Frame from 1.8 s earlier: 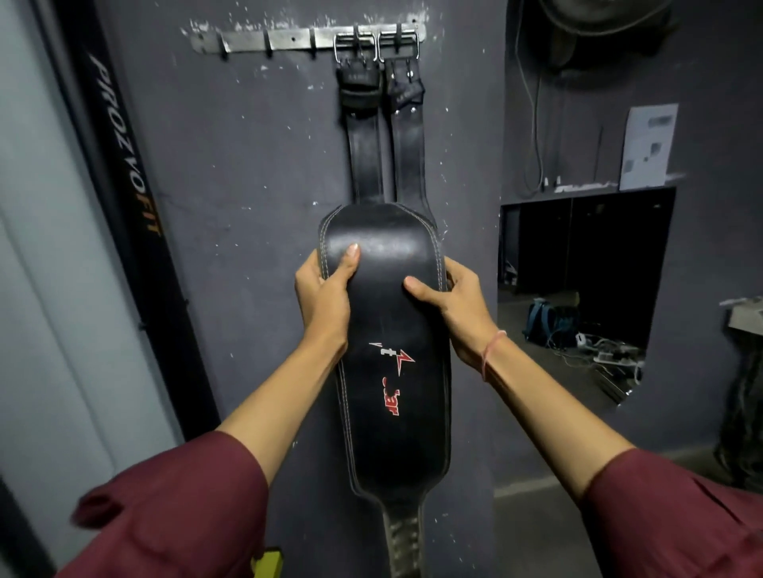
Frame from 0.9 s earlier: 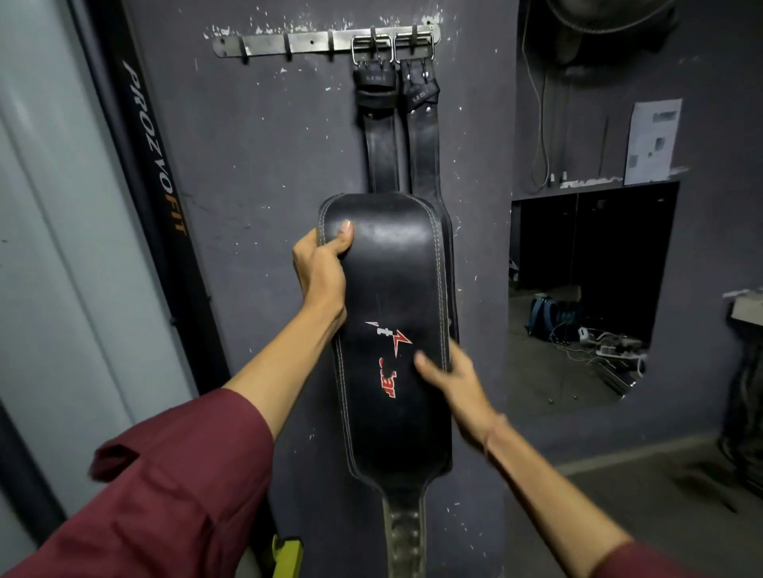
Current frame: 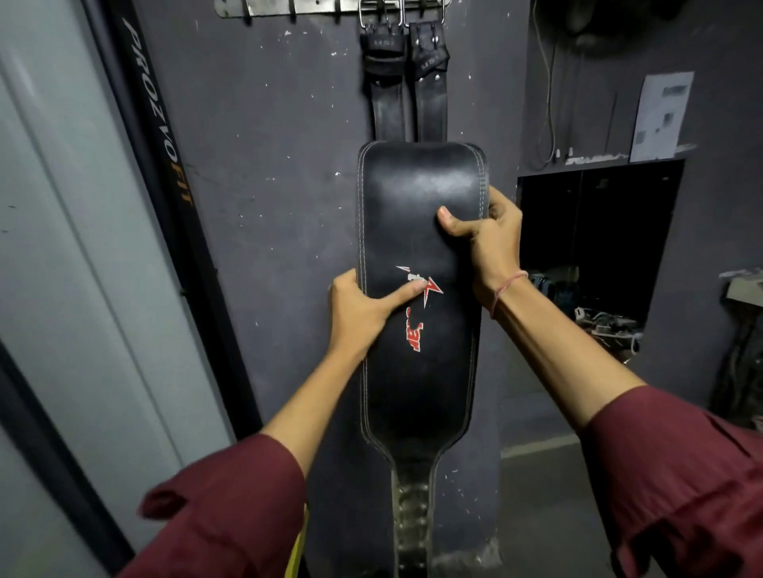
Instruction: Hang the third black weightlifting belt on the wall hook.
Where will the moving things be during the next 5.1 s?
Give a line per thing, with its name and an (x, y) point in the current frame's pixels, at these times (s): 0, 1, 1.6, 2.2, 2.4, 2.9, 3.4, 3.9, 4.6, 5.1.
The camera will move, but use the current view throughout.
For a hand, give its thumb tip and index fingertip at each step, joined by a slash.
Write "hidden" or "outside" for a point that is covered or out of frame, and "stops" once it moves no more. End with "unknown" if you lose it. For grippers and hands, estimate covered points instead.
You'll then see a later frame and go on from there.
black weightlifting belt with red logo: (420, 298) (429, 332) (409, 415) (432, 458) (427, 454) (402, 447) (417, 452) (414, 464) (421, 428) (390, 346)
left hand: (419, 284)/(400, 277) (422, 231)/(414, 223) (350, 235)/(397, 263) (383, 196)/(399, 209) (403, 195)/(408, 202) (405, 178)/(413, 184) (401, 302)/(395, 326) (382, 159)/(391, 196) (374, 165)/(387, 174) (343, 128)/(359, 157)
right hand: (435, 220)/(445, 197) (439, 431)/(448, 363) (409, 260)/(411, 244) (419, 333)/(421, 316) (425, 224)/(424, 223) (409, 212)/(408, 198) (409, 207)/(407, 205) (403, 277)/(403, 257) (420, 184)/(409, 204) (399, 118)/(391, 140)

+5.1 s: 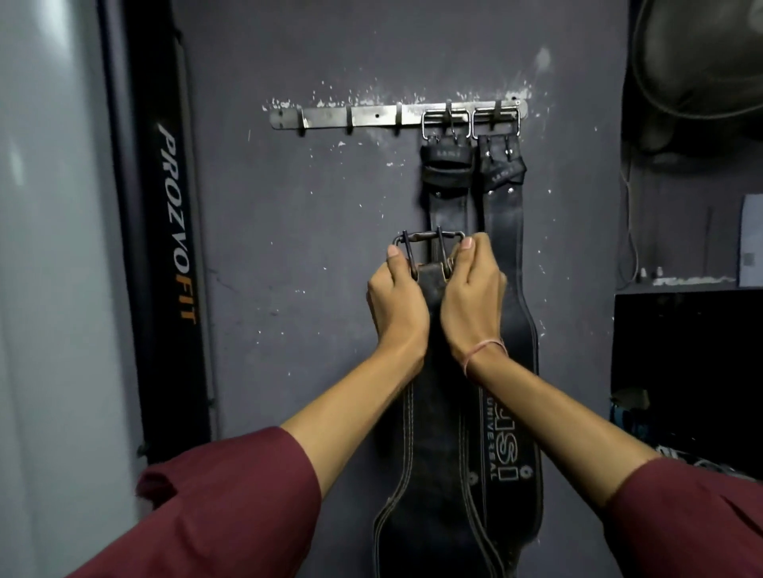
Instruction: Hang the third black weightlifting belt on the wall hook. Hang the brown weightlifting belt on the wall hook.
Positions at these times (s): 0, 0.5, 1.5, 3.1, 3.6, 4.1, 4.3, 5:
black weightlifting belt with red logo: (432, 536) (415, 312) (419, 305) (456, 276) stops
left hand: (391, 246)/(410, 285) (374, 121)/(390, 158) (370, 122)/(373, 144) outside unknown
right hand: (471, 239)/(456, 265) (445, 117)/(431, 138) (434, 120)/(423, 125) outside unknown

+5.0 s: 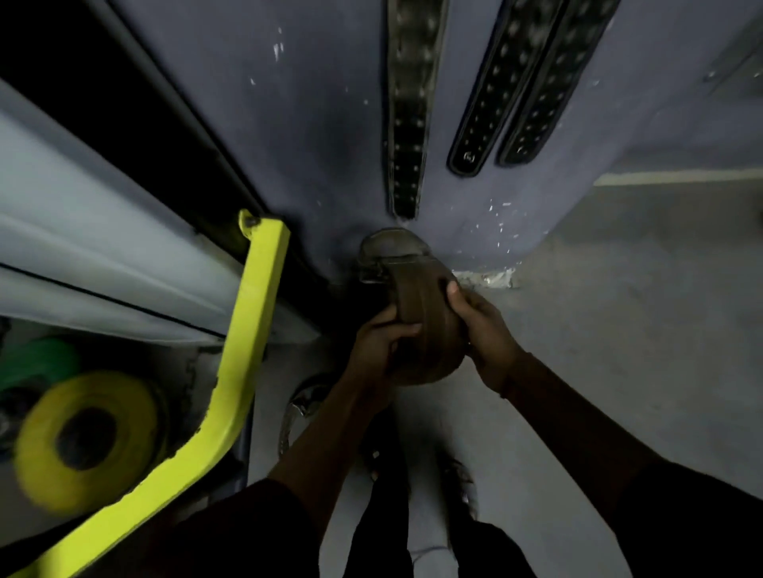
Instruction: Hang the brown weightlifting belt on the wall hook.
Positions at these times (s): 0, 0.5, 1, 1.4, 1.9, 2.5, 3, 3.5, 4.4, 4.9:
brown weightlifting belt: (423, 319) (582, 354) hidden hidden hidden hidden hidden hidden hidden hidden
left hand: (422, 325)/(422, 307) (486, 30)/(565, 112) unknown
right hand: (449, 287)/(433, 289) (605, 256)/(591, 145) unknown

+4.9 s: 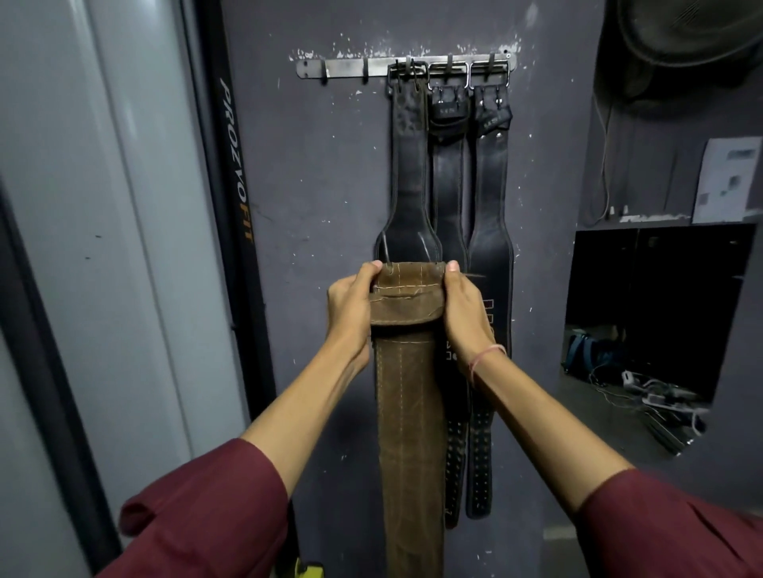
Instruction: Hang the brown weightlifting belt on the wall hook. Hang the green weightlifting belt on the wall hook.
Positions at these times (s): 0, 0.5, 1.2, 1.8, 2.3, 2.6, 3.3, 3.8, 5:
brown weightlifting belt: (410, 441) (366, 409) (379, 238) (374, 210) (373, 230) (383, 312) stops
left hand: (380, 265)/(396, 278) (325, 235)/(357, 256) (332, 99)/(347, 133) (334, 67)/(333, 80) (347, 108)/(351, 125) (339, 195)/(340, 190) (362, 510)/(371, 516) outside outside
right hand: (451, 258)/(422, 271) (409, 240)/(390, 261) (394, 105)/(388, 119) (392, 69)/(386, 88) (379, 111)/(383, 109) (368, 189)/(380, 175) (387, 503)/(389, 492) outside outside

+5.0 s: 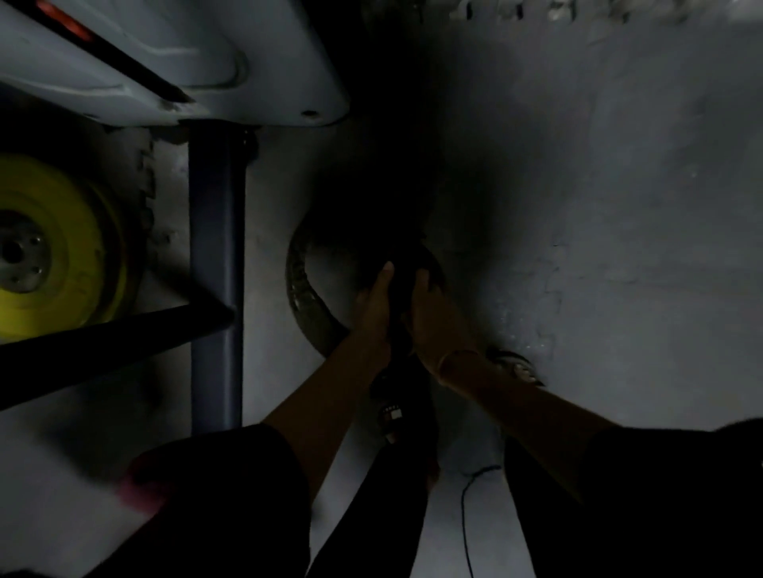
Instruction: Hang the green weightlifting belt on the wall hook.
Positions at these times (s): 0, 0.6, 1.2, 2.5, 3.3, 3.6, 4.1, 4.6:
green weightlifting belt: (320, 316) outside hidden hidden hidden hidden hidden hidden
left hand: (395, 264)/(397, 278) outside unknown

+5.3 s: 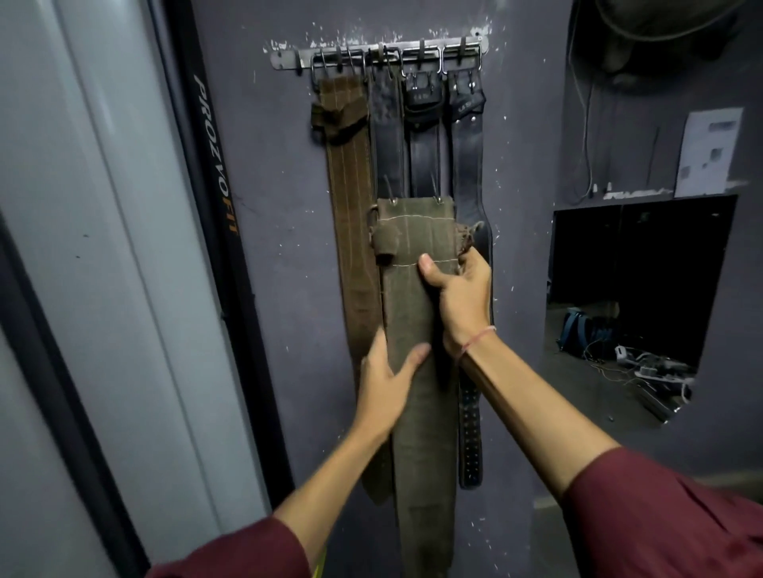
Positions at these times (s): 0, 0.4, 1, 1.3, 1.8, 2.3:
green weightlifting belt: (423, 399) (394, 402) (358, 356) (348, 302) (322, 216) (305, 189)
left hand: (426, 344)/(409, 319) (336, 237)/(378, 254) (301, 218)/(329, 222) (297, 180)/(318, 195) (266, 93)/(284, 116) (263, 37)/(268, 60)
right hand: (418, 263)/(425, 249) (385, 283)/(390, 262) (372, 239)/(354, 247) (358, 192)/(350, 211) (328, 103)/(320, 121) (329, 48)/(319, 69)

